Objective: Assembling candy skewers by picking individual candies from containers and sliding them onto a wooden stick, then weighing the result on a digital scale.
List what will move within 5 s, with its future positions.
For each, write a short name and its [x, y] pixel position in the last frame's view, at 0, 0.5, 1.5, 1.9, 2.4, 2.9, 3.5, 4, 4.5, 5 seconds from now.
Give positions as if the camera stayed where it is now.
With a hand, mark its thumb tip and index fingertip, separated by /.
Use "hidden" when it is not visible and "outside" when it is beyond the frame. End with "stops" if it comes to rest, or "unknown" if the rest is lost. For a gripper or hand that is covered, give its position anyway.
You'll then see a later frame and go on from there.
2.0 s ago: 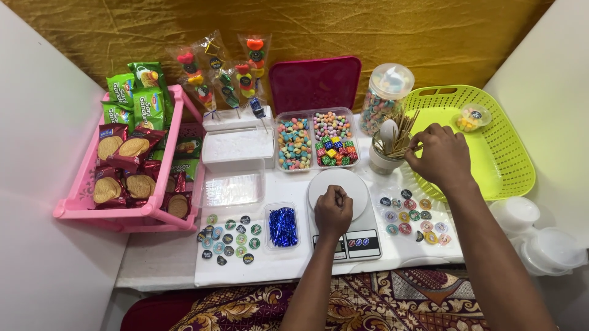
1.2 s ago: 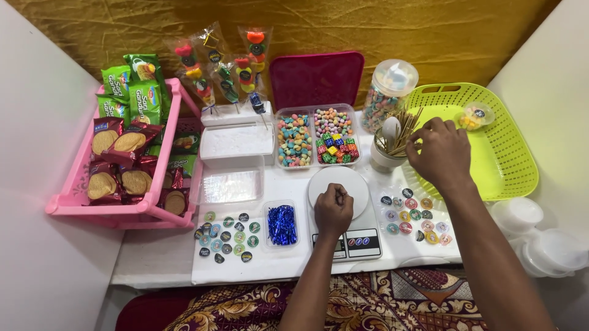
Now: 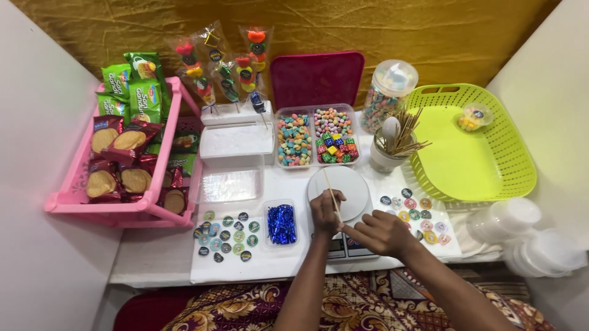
red dice candy: hidden hidden hidden hidden hidden hidden [348, 152] [349, 149] [344, 169] [345, 172]
left hand: [324, 191]/[345, 200] [336, 190]/[341, 206] [341, 193]/[340, 209] [341, 194]/[340, 209] [342, 193]/[341, 209] [342, 192]/[341, 209] [343, 193]/[340, 211] [342, 193]/[340, 210] [343, 194]/[340, 209] [349, 204]/[343, 215]
right hand: [351, 229]/[345, 228] [345, 231]/[344, 225] [345, 176]/[347, 180] [341, 170]/[349, 163] [343, 164]/[352, 156] [353, 157]/[355, 150] [341, 153]/[346, 149] [344, 149]/[346, 144] [344, 171]/[344, 163] [348, 178]/[348, 170]

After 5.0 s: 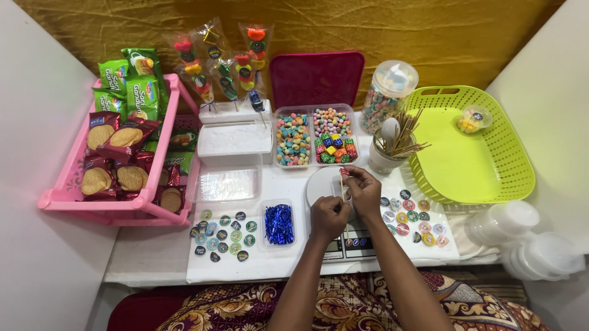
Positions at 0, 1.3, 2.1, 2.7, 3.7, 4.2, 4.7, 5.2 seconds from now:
red dice candy: [343, 172] [340, 175] [340, 173] [336, 182] [338, 182] [338, 180] [350, 171] [350, 169]
left hand: [347, 204]/[341, 215] [343, 209]/[338, 220] [345, 209]/[337, 222] [342, 205]/[336, 217] [342, 195]/[343, 205] [336, 196]/[343, 203] [343, 200]/[348, 204] [345, 203]/[347, 209]
right hand: [346, 178]/[346, 170] [343, 182]/[342, 172] [344, 178]/[343, 170] [336, 184]/[334, 178] [340, 186]/[339, 176] [337, 185]/[336, 173] [352, 169]/[352, 168] [354, 166]/[350, 161]

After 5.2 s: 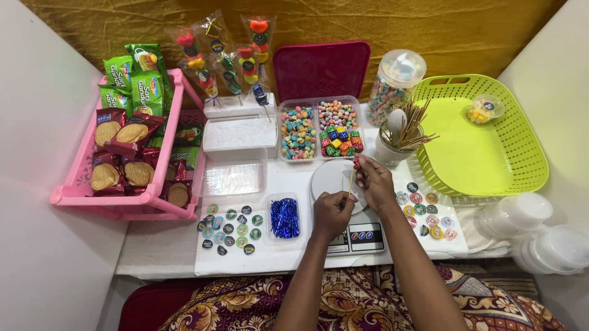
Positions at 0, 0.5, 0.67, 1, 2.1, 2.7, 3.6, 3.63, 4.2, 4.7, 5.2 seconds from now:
wooden skewer stick: [349, 194] [349, 194] [349, 194] [348, 196] [344, 192] [345, 191] [345, 196] [344, 196] [340, 206] stops
red dice candy: [356, 163] [354, 164] [353, 165] [350, 169] [342, 178] [344, 175] [340, 179] [341, 180] [340, 189] [344, 193] [343, 194]
left hand: [352, 197]/[354, 203] [352, 197]/[353, 206] [352, 197]/[353, 206] [352, 196]/[353, 204] [347, 188]/[354, 194] [347, 189]/[351, 191] [342, 184]/[342, 180] [341, 185]/[342, 181] [340, 190]/[341, 191] [343, 194]/[344, 195] [342, 195]/[343, 196]
right hand: [360, 160]/[356, 155] [357, 161]/[355, 153] [357, 162]/[354, 159] [353, 164]/[350, 161] [345, 176]/[349, 154] [348, 172]/[354, 154] [344, 177]/[350, 166] [344, 178]/[350, 166] [358, 166]/[358, 162] [339, 152]/[347, 141] [336, 150]/[341, 141]

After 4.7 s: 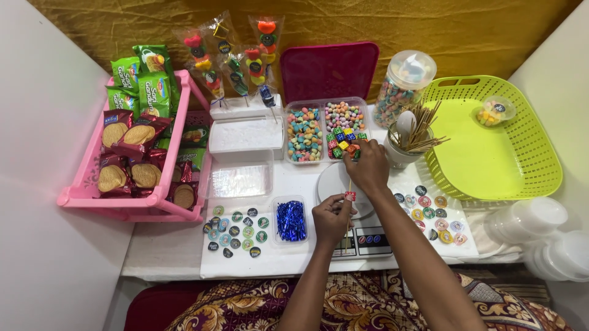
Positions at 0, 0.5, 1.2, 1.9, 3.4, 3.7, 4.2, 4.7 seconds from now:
yellow dice candy: [343, 145] [343, 146] [352, 172] [349, 177] [342, 183] [342, 186] stops
left hand: [350, 197]/[350, 198] [349, 198]/[350, 199] [346, 194]/[347, 196] [346, 194]/[347, 196] [340, 189]/[344, 191] [335, 187]/[337, 184] [338, 189]/[341, 191] [338, 188]/[343, 193]
right hand: [346, 155]/[354, 144] [343, 152]/[348, 144] [352, 178]/[355, 170] [349, 185]/[351, 174] [344, 200]/[343, 178] [343, 203]/[341, 181] stops

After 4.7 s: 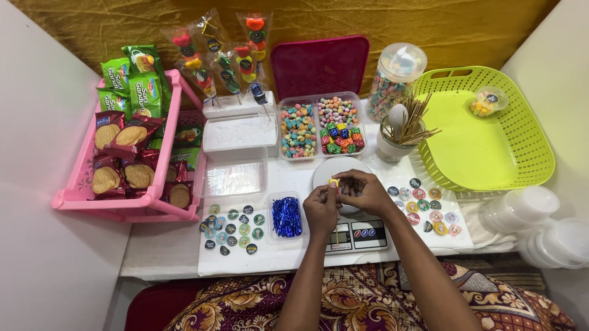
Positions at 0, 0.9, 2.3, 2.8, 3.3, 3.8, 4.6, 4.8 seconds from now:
green dice candy: hidden hidden [344, 165] [342, 169] [337, 173] [337, 175] stops
right hand: [335, 198]/[334, 178] [356, 154]/[358, 145] [344, 160]/[342, 158] [344, 164]/[340, 162] [337, 166]/[336, 161] [337, 168]/[337, 166] [336, 175]/[336, 173] [337, 189]/[336, 174]

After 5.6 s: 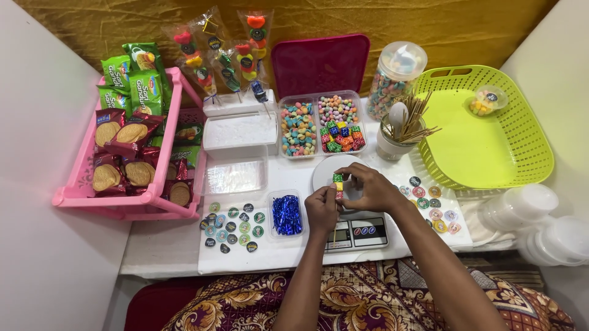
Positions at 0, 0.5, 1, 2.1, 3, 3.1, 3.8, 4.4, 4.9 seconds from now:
wooden skewer stick: [337, 210] [339, 206] [344, 200] [364, 190] stops
red dice candy: [339, 195] [342, 190] [344, 192] [355, 189] stops
green dice candy: [338, 177] [341, 174] [343, 176] [337, 190] stops
left hand: [333, 186]/[343, 194] [335, 186]/[342, 189] [341, 203]/[330, 194] [332, 195]/[330, 180] [334, 196]/[334, 187] stops
right hand: [339, 203]/[336, 174] [343, 197]/[341, 170] [345, 198]/[343, 171] [375, 193]/[373, 187] [366, 191]/[368, 188] [365, 192]/[367, 188] [364, 192]/[364, 188] stops

